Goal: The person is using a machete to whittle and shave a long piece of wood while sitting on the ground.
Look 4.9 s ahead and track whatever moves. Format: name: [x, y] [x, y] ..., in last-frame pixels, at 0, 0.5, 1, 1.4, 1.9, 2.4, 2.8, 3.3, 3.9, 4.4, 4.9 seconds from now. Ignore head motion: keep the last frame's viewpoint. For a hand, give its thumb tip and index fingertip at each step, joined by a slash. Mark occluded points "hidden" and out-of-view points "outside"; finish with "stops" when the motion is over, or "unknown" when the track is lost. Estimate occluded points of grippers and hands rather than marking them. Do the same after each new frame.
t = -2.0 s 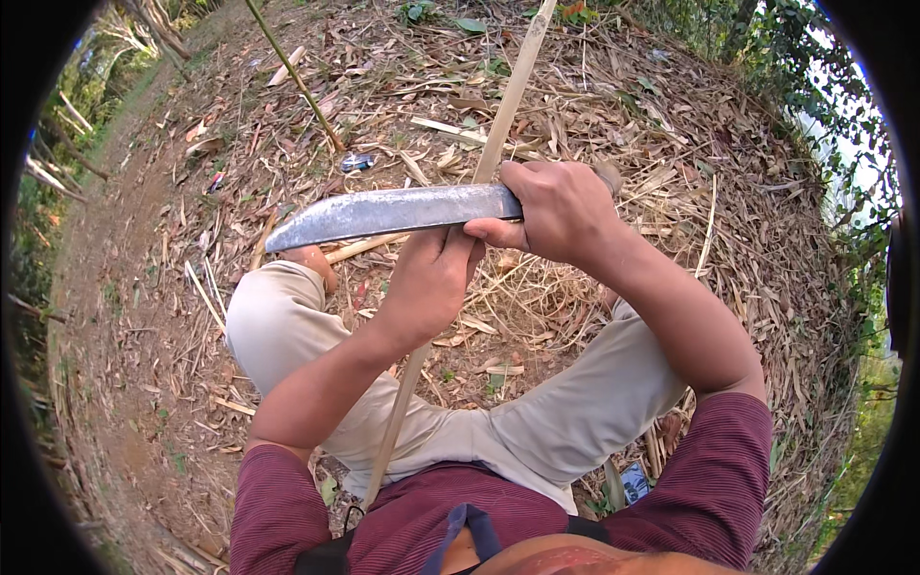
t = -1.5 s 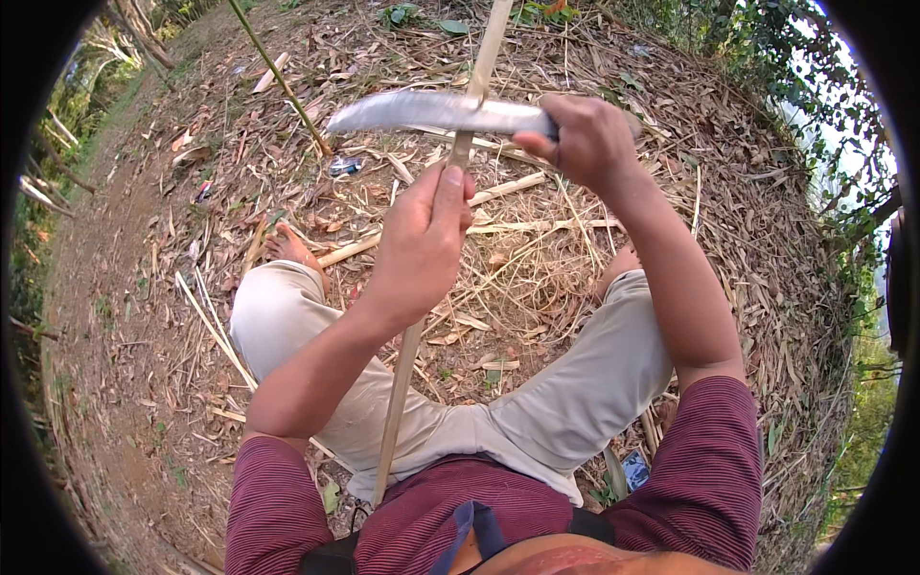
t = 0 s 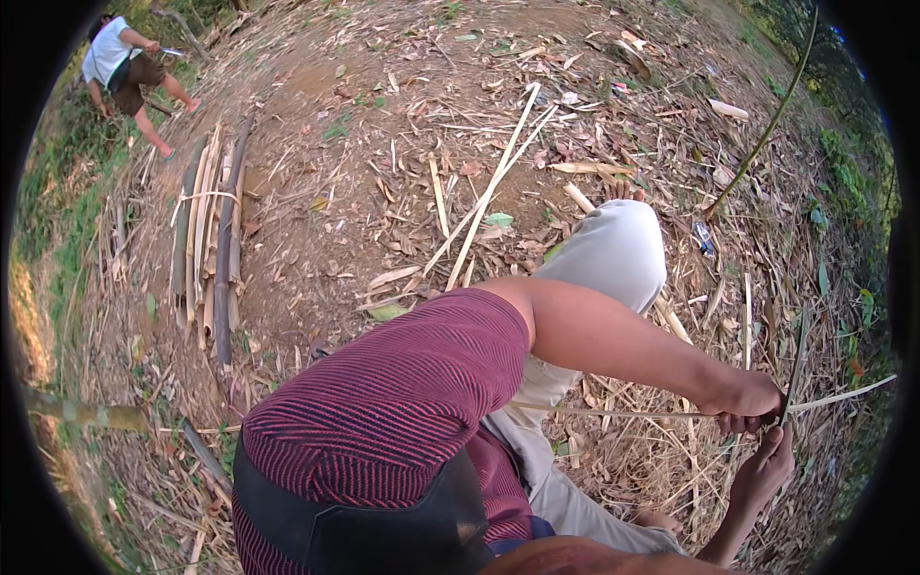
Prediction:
machete with wooden handle: [792, 381] [789, 380] [776, 398] [839, 418] [803, 476] [726, 467] [735, 461] [793, 438] [785, 378] [755, 335] [799, 338]
long thin bamboo strip: [704, 415] [710, 417] [706, 418] [714, 424] [715, 386] [707, 390] [710, 385] [708, 392] [710, 384] [716, 377] [724, 378]
left hand: [775, 417]/[762, 421] [762, 418]/[753, 428] [748, 437]/[757, 433] [765, 430]/[754, 433] [777, 385]/[755, 395] [765, 393]/[741, 407] [764, 383]/[743, 398] [761, 382]/[741, 401] [770, 375]/[744, 394] [761, 383]/[747, 398] [763, 389]/[742, 401]
right hand: [779, 427]/[777, 420] [777, 424]/[775, 419] [770, 427]/[788, 423] [830, 446]/[837, 442] [797, 472]/[778, 485] [728, 488]/[725, 489] [736, 482]/[733, 486] [787, 453]/[783, 451] [776, 410]/[780, 408] [756, 410]/[765, 408] [809, 412]/[805, 418]

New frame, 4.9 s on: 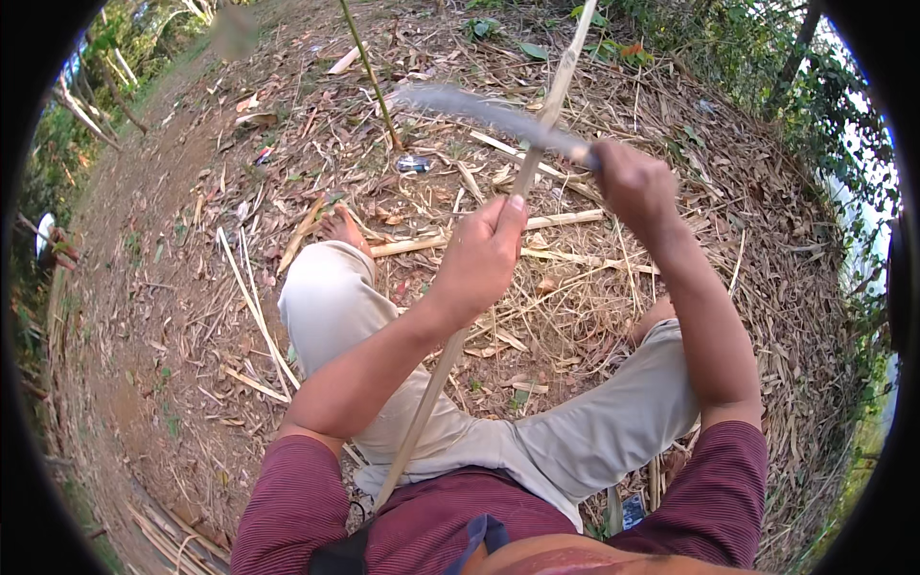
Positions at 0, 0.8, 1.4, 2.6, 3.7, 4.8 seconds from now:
machete with wooden handle: [525, 129] [641, 112] [529, 182] [601, 164] [640, 156] [631, 150]
long thin bamboo strip: [489, 256] [500, 260] [501, 266] [528, 298] [526, 292] [526, 273]
left hand: [529, 212]/[529, 241] [532, 191]/[536, 223] [540, 201]/[543, 211] [558, 258]/[545, 274] [575, 242]/[568, 257] [545, 250]/[558, 268]
right hand: [610, 146]/[615, 152] [654, 151]/[656, 159] [579, 216]/[590, 205] [644, 186]/[654, 189] [620, 156]/[615, 169] [611, 165]/[610, 178]

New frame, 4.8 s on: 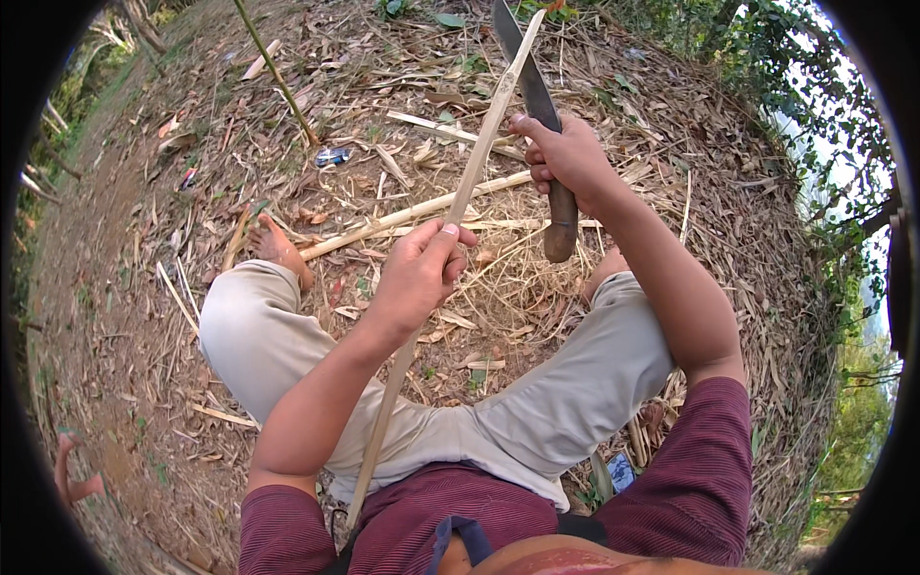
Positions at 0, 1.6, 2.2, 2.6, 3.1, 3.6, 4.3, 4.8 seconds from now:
machete with wooden handle: [538, 101] [576, 72] [404, 211] [429, 193] [700, 92] [421, 118] [552, 74] [511, 154]
long thin bamboo strip: [438, 256] [409, 255] [417, 262] [422, 259] [411, 306] [438, 213] [409, 214] [151, 6]
left hand: [453, 227]/[473, 243] [423, 208]/[443, 215] [443, 230]/[443, 233] [449, 222]/[450, 231] [407, 302]/[414, 316] [455, 181]/[459, 212] [410, 195]/[422, 236] unknown
right hand: [516, 120]/[519, 135] [579, 100]/[589, 118] [481, 206]/[492, 192] [502, 179]/[513, 169] [664, 103]/[657, 133] [498, 140]/[510, 135] [542, 130]/[558, 153] [561, 181]/[566, 176]

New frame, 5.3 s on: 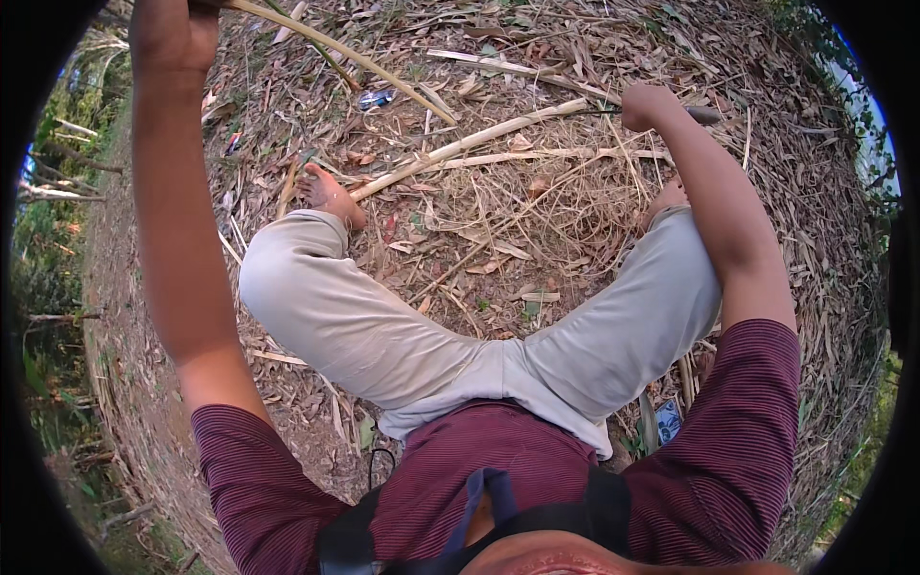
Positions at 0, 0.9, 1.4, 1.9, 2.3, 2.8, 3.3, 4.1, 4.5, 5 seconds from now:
machete with wooden handle: [611, 108] [574, 90] [337, 136] [361, 198] [446, 199] [402, 212] [407, 217] [462, 206] [480, 217] [463, 217]
long thin bamboo strip: [244, 6] [186, 61] [219, 97] [274, 279] [281, 288] [284, 302] [277, 311] [250, 279] [242, 260] [226, 319]
right hand: [637, 117]/[637, 112] [594, 107]/[601, 104] [374, 220]/[382, 238] [417, 276]/[427, 273] [460, 244]/[467, 257] [427, 267]/[437, 275] [430, 262]/[441, 275] [469, 231]/[470, 245] [476, 241]/[477, 254] [475, 252]/[478, 253]

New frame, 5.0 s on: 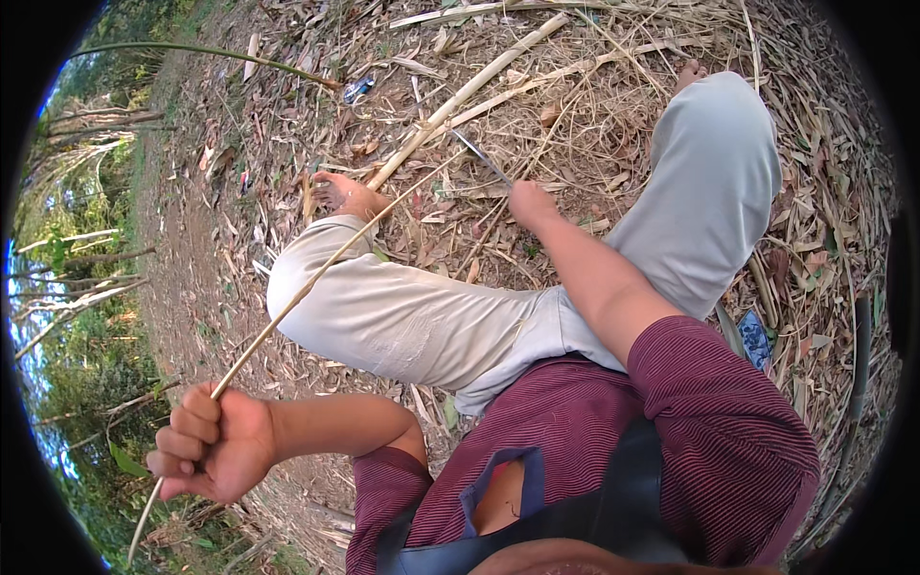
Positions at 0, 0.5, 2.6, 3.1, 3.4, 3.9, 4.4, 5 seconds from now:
machete with wooden handle: [492, 165] [493, 152] [334, 165] [325, 177] [334, 157] [363, 155] [309, 205] [322, 244]
long thin bamboo strip: [259, 342] [196, 283] [357, 118] [192, 199] [186, 220] [192, 198] [234, 234] [237, 237]
left hand: [156, 492]/[193, 469] [132, 514]/[139, 493] unknown
right hand: [515, 197]/[519, 197] [497, 176]/[504, 196] [400, 242]/[411, 226] [425, 239]/[426, 223] [421, 227]/[427, 223] [434, 241]/[438, 227] [429, 273]/[433, 252] [450, 276]/[449, 259]

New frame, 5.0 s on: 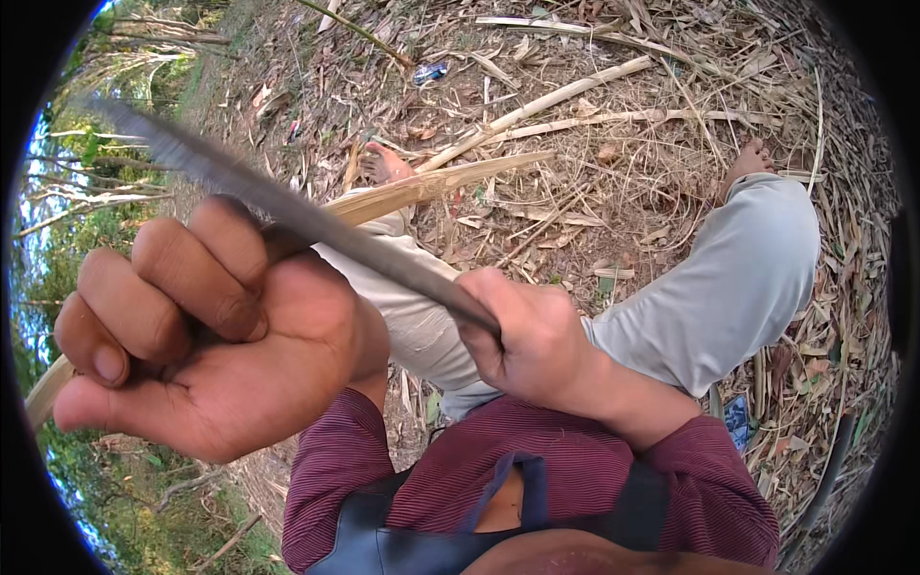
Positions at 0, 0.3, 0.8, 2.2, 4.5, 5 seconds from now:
machete with wooden handle: [352, 241] [438, 184] [514, 189] [517, 161] [479, 156] [547, 194]
long thin bamboo strip: [280, 239] [305, 230] [267, 159] [233, 33] hidden hidden
left hand: [66, 430]/[124, 377] [99, 450]/[171, 374] [50, 245]/[112, 207] unknown
right hand: [467, 303]/[470, 285] [482, 270]/[488, 267] [514, 226]/[515, 243] [526, 191]/[527, 206] [509, 204]/[515, 216] [546, 221]/[550, 232]

